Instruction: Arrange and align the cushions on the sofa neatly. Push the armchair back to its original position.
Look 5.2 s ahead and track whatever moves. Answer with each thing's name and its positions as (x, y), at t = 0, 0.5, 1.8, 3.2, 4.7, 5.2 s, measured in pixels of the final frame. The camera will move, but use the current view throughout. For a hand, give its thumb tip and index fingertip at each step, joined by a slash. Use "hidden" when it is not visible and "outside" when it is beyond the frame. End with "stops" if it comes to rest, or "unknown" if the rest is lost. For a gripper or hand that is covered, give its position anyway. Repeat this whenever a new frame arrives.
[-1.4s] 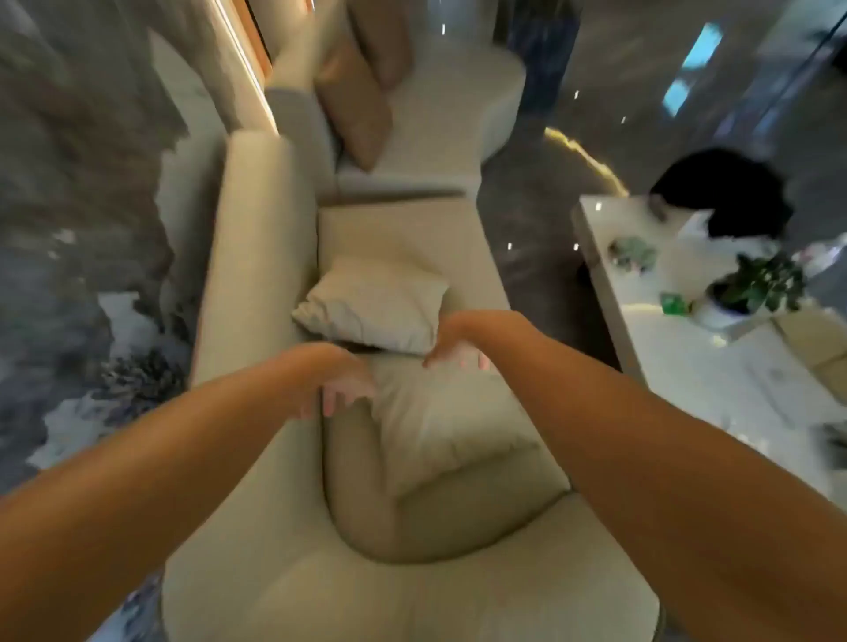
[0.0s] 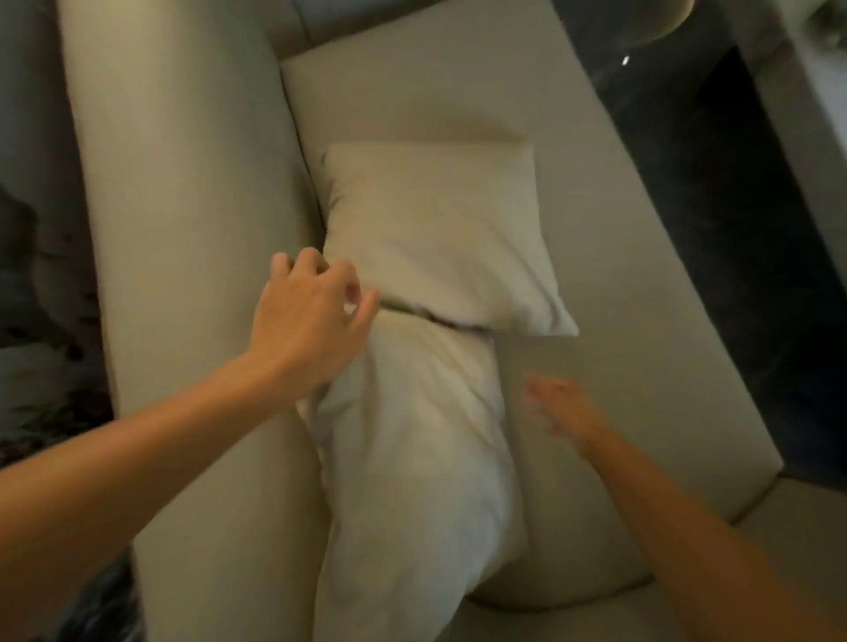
square cream cushion: (439, 236) (436, 224) (326, 123) stops
left hand: (376, 290)/(352, 296) (381, 229)/(353, 214) outside outside outside unknown
right hand: (521, 375)/(517, 389) (490, 258)/(521, 250) outside outside outside unknown

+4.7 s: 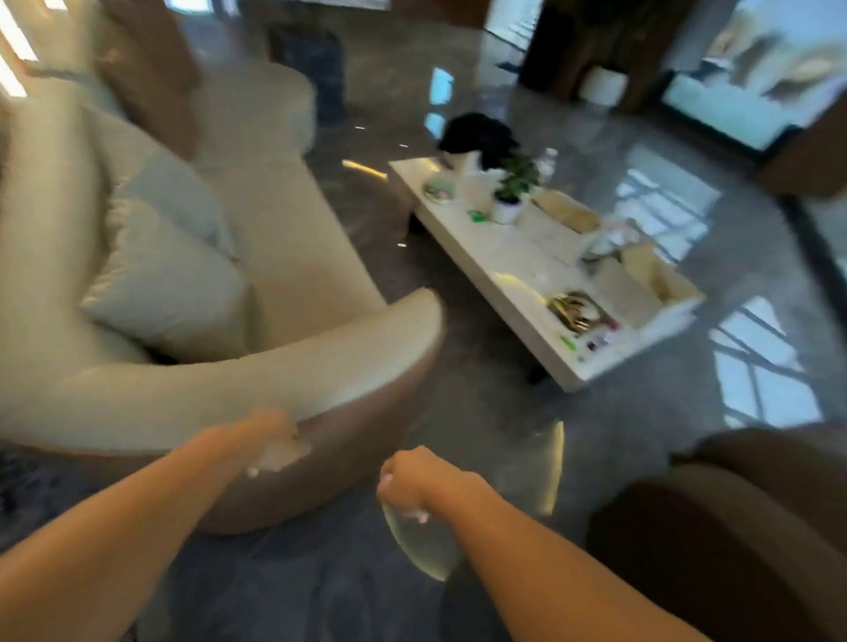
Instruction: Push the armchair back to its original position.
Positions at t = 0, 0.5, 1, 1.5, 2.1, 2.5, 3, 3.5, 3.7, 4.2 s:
brown leather armchair: (741, 543) (741, 543) outside outside outside outside outside hidden hidden outside
left hand: (304, 446)/(287, 460) outside outside outside unknown
right hand: (393, 489)/(392, 496) outside outside outside unknown

